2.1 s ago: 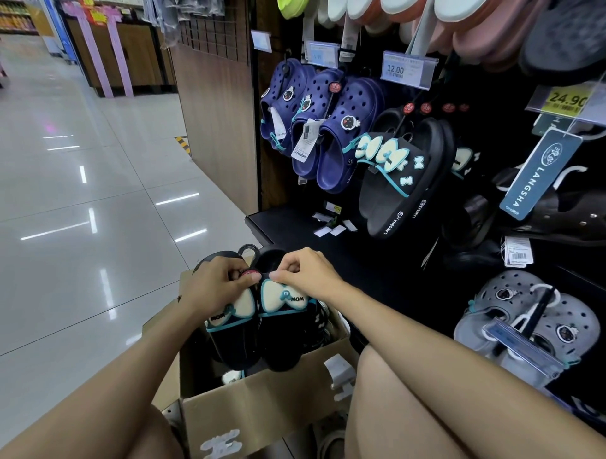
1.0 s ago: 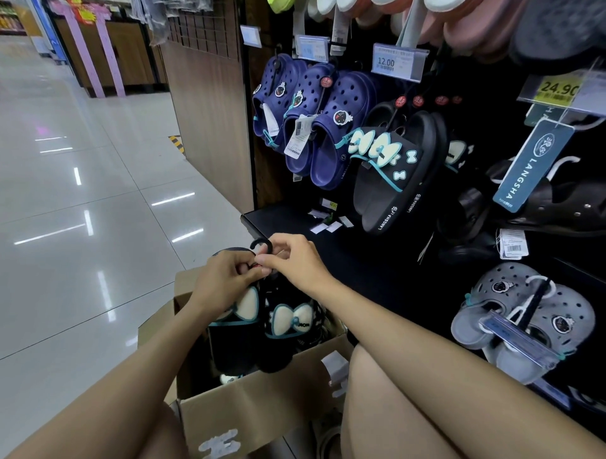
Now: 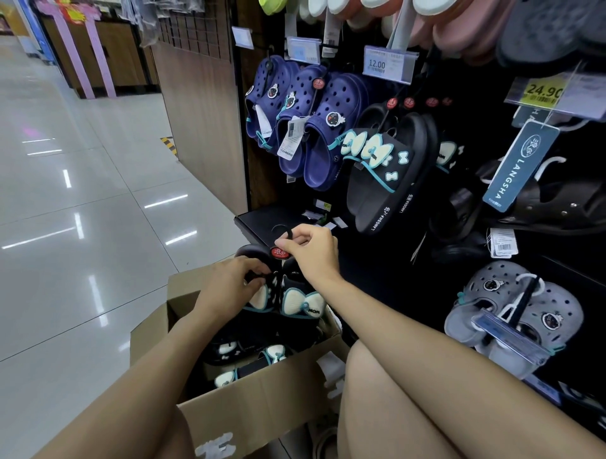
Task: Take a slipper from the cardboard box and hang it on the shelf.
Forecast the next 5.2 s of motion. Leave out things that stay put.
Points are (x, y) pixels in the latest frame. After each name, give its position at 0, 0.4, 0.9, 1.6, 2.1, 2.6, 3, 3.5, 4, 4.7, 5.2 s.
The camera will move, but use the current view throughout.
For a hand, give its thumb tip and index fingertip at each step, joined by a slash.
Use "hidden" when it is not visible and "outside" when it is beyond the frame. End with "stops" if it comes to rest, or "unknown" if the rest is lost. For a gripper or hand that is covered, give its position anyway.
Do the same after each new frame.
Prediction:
pair of black bow slippers with hanger: (276, 295) (285, 290) (323, 257) (462, 257) (573, 278) (597, 277) outside outside outside outside outside
left hand: (263, 279)/(270, 270) (275, 277)/(278, 254) (333, 234)/(333, 214) (539, 234)/(523, 207) outside outside outside outside outside outside outside
right hand: (277, 241)/(282, 242) (288, 232)/(291, 234) (349, 174)/(353, 179) (602, 141)/(599, 156) outside outside outside outside outside outside outside

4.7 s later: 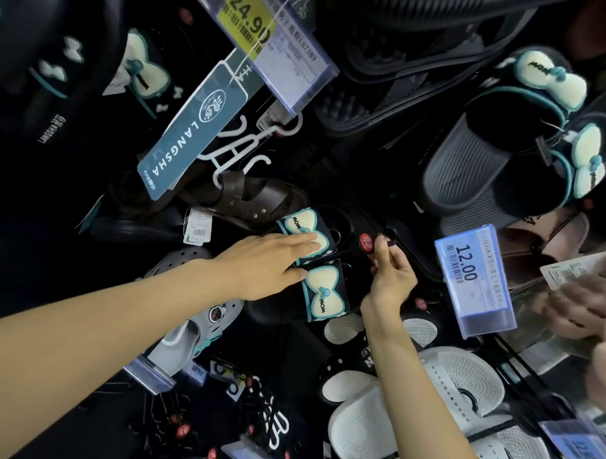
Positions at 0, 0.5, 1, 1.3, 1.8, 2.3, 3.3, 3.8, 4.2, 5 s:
left hand: (309, 270)/(322, 239) (312, 279)/(323, 250) (311, 273)/(324, 248) (277, 278)/(299, 255) outside/(49, 269) unknown
right hand: (377, 238)/(380, 248) (371, 231)/(377, 233) (373, 249)/(382, 247) (344, 260)/(347, 255) (120, 262)/(119, 256) outside outside outside outside unknown

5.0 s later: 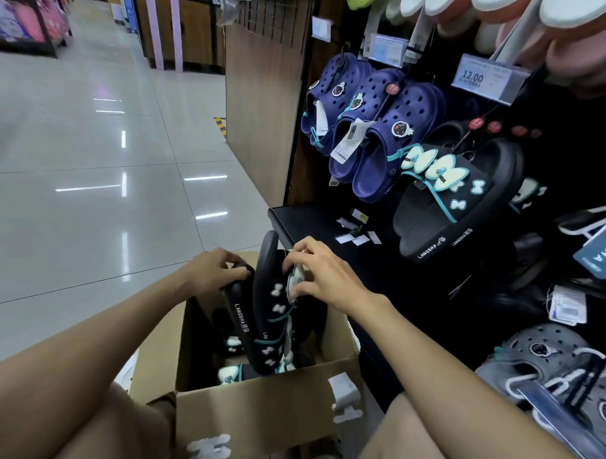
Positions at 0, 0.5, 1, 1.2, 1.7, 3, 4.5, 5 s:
pair of black bow slippers: (263, 305) (265, 301) (287, 292) (288, 288) (302, 288) (289, 270) (312, 272) (342, 310)
left hand: (252, 272)/(252, 274) (251, 266)/(255, 263) (273, 259)/(274, 256) (274, 253)/(277, 254) (287, 259)/(291, 253) (243, 245)/(242, 236) (261, 243)/(274, 241) (295, 284)/(309, 281)
right hand: (288, 295)/(284, 270) (286, 296)/(296, 274) (308, 274)/(323, 258) (309, 269)/(323, 252) (329, 266)/(345, 254) (345, 232)/(353, 237) (365, 244)/(363, 253) (387, 277)/(390, 287)

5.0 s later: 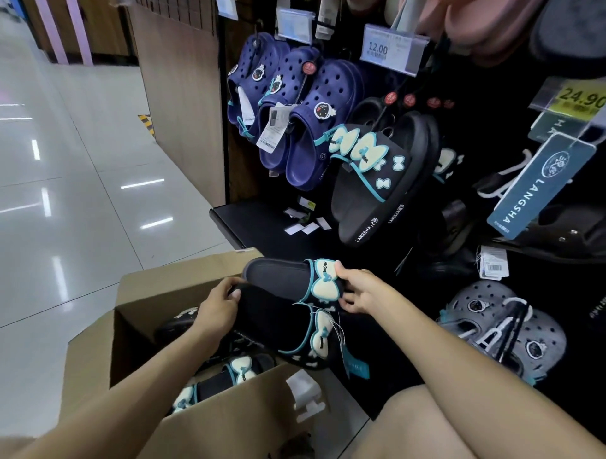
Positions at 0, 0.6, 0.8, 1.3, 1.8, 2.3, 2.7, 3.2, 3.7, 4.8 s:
pair of black bow slippers: (289, 308) (292, 326) (288, 333) (288, 333) (290, 335) (282, 317) (305, 315) (322, 324) (344, 321) (368, 343)
left hand: (234, 290)/(248, 285) (247, 322)/(244, 317) (257, 340)/(242, 325) (302, 321)/(299, 315) (308, 314)/(307, 321) (299, 293)/(297, 299) (324, 297)/(324, 301) (339, 303)/(339, 306) (353, 306)/(352, 310) (376, 332)/(378, 332)
right hand: (330, 265)/(335, 275) (323, 282)/(325, 289) (317, 286)/(317, 292) (321, 288)/(322, 293) (323, 296)/(326, 292) (339, 289)/(337, 289) (378, 325)/(373, 326) (411, 389)/(404, 392) (434, 432)/(436, 429) outside

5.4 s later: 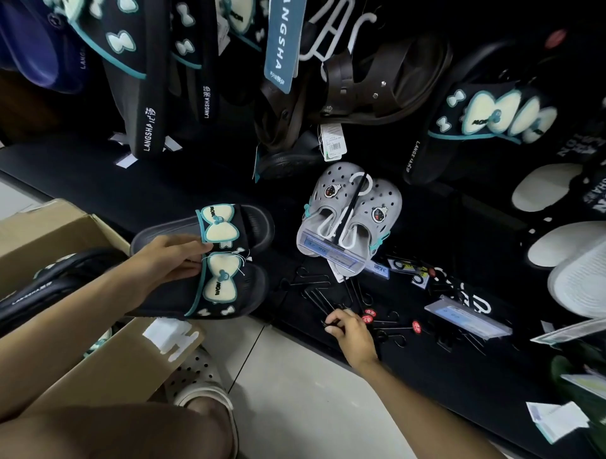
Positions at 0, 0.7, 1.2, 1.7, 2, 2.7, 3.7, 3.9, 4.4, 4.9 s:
pair of black bow slippers: (206, 262) (110, 247) (16, 255) outside outside outside outside outside outside outside
black plastic hanger with red sticker: (327, 308) (233, 263) (114, 203) outside outside outside outside outside outside outside
left hand: (211, 245)/(211, 243) (125, 224)/(127, 223) (36, 224)/(48, 225) outside outside outside outside outside outside outside
right hand: (326, 330)/(325, 325) (249, 278)/(251, 273) (185, 217)/(164, 214) (45, 186)/(2, 198) (14, 172)/outside (78, 166)/(68, 158) (97, 192)/(102, 181) (97, 195)/(88, 185) (50, 206)/(50, 202) (37, 185)/(33, 176)

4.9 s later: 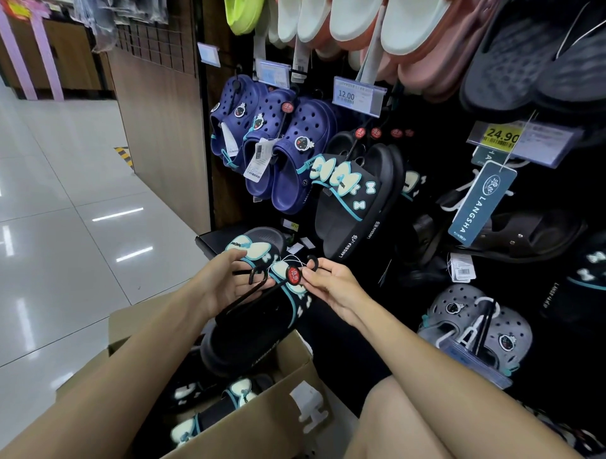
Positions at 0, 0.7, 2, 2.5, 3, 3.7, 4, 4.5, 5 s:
pair of black bow slippers: (256, 298) (262, 297) (260, 309) (265, 312) (269, 309) (273, 305) (271, 309) (279, 306) (284, 308)
black plastic hanger with red sticker: (267, 282) (275, 275) (272, 300) (270, 304) (275, 301) (278, 298) (279, 297) (287, 286) (290, 285)
left hand: (248, 253)/(259, 269) (253, 261)/(264, 273) (250, 259)/(252, 262) (265, 262)/(270, 266) (273, 268)/(276, 278) (268, 273)/(272, 284) (267, 274)/(272, 284) (269, 277)/(273, 288) (267, 285)/(273, 294)
right hand: (301, 272)/(303, 267) (315, 261)/(313, 256) (306, 267)/(310, 266) (298, 273)/(301, 271) (306, 273)/(304, 268) (308, 271)/(307, 267) (300, 264)/(300, 261) (317, 258)/(319, 255) (315, 249)/(316, 249)

